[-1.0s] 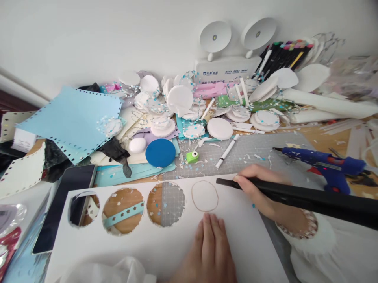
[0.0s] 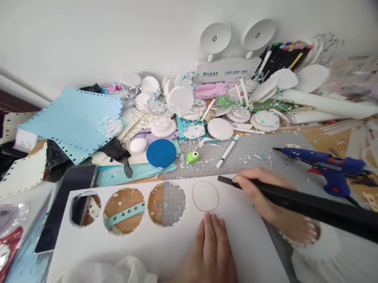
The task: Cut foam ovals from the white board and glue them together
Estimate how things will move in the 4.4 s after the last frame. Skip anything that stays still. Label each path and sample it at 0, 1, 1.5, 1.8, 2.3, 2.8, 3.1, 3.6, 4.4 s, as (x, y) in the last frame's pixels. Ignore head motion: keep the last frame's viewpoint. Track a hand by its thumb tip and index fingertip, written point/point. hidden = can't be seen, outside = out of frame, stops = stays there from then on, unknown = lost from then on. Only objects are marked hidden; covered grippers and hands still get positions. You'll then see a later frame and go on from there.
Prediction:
black craft knife: (301, 204) (288, 232) (278, 243) (278, 239) (299, 222) (296, 214) (295, 213) (293, 215) (288, 223)
left hand: (233, 256)/(225, 224) (233, 257)/(226, 225) (231, 256)/(226, 226) (233, 257)/(226, 227) (232, 255)/(225, 224) (232, 254)/(225, 224) (232, 255)/(224, 224) (231, 254)/(224, 224) (236, 255)/(225, 232)
right hand: (237, 177)/(234, 184) (233, 197)/(240, 208) (227, 203)/(243, 219) (229, 208)/(245, 223) (244, 195)/(244, 200) (238, 193)/(238, 198) (236, 194)/(237, 198) (236, 195)/(237, 202) (236, 213)/(232, 213)

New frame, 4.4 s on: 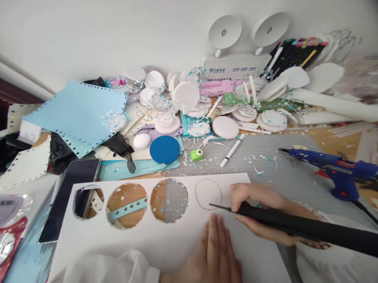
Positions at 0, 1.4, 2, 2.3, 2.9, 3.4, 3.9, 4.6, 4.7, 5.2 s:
black craft knife: (297, 226) (296, 227) (300, 205) (308, 180) (273, 242) (264, 243) (255, 249) (264, 251) (265, 250) (277, 244)
left hand: (238, 255)/(228, 232) (237, 252)/(228, 232) (237, 253)/(228, 233) (238, 255)/(230, 233) (234, 253)/(232, 234) (234, 252)/(232, 233) (235, 252)/(238, 236) (235, 256)/(234, 234) (234, 255)/(233, 233) (236, 254)/(230, 234)
right hand: (240, 213)/(237, 213) (240, 224)/(236, 230) (248, 217)/(241, 217) (253, 189)/(253, 189) (224, 217)/(221, 216) (224, 218)/(222, 224) (214, 225)/(223, 235) (225, 229)/(231, 244) (227, 227)/(231, 244) (233, 223)/(238, 239)

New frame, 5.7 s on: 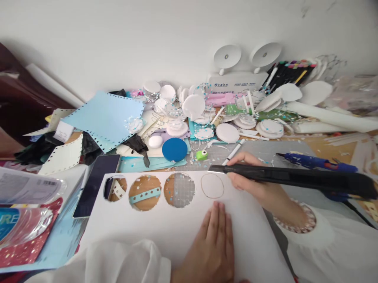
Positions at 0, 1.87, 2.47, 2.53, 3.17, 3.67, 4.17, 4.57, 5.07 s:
black craft knife: (292, 178) hidden (255, 221) (255, 221) (258, 224) (286, 193) (265, 169) (253, 156) (254, 158)
left hand: (246, 268)/(231, 216) (255, 264)/(248, 223) (255, 265)/(248, 224) (254, 265)/(248, 224) (253, 264)/(248, 226) (254, 265)/(246, 219) outside/(239, 239) (247, 249)/(247, 230) (245, 241)/(247, 230)

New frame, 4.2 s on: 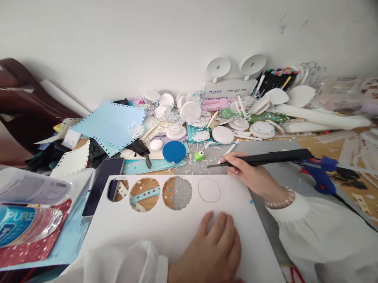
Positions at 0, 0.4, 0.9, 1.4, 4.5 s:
black craft knife: (255, 165) (245, 154) (245, 156) (249, 155) (246, 217)
left hand: (247, 280)/(236, 232) (243, 241)/(243, 223) (242, 233)/(243, 223) (240, 241)/(245, 224) (244, 241)/(246, 221)

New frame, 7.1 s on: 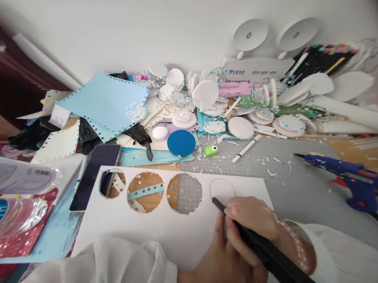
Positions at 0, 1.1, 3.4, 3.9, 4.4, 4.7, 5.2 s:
black craft knife: (260, 248) (309, 213) (305, 217) (305, 220) (311, 213) (312, 203) (332, 200)
left hand: (251, 258)/(257, 235) (269, 264)/(275, 249) (269, 270)/(274, 248) (268, 266)/(274, 248) (268, 270)/(273, 249) (269, 269)/(273, 249) (272, 274)/(270, 245)
right hand: (228, 218)/(239, 234) (260, 211)/(260, 203) (260, 213)/(272, 212) (254, 217)/(263, 209) (260, 215)/(267, 209) (254, 203)/(266, 201) (264, 191)/(269, 195)

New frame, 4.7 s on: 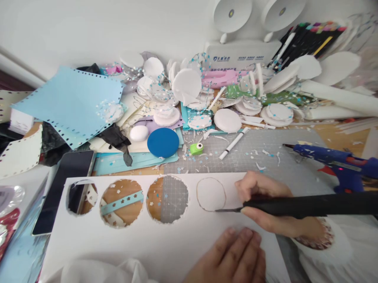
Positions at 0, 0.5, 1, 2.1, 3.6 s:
black craft knife: (301, 206) (323, 202) (330, 191) (273, 221) (301, 203)
white foam board with oval holes: (162, 231) (162, 231) (162, 229) (157, 220) (161, 225)
left hand: (259, 274)/(263, 251) (262, 280)/(259, 248) outside/(255, 229) (226, 237)/(221, 196) (229, 253)/(223, 202)
right hand: (241, 208)/(253, 204) (250, 194)/(256, 197) (240, 171)/(248, 167) (223, 184)/(229, 189) (235, 179)/(237, 184)

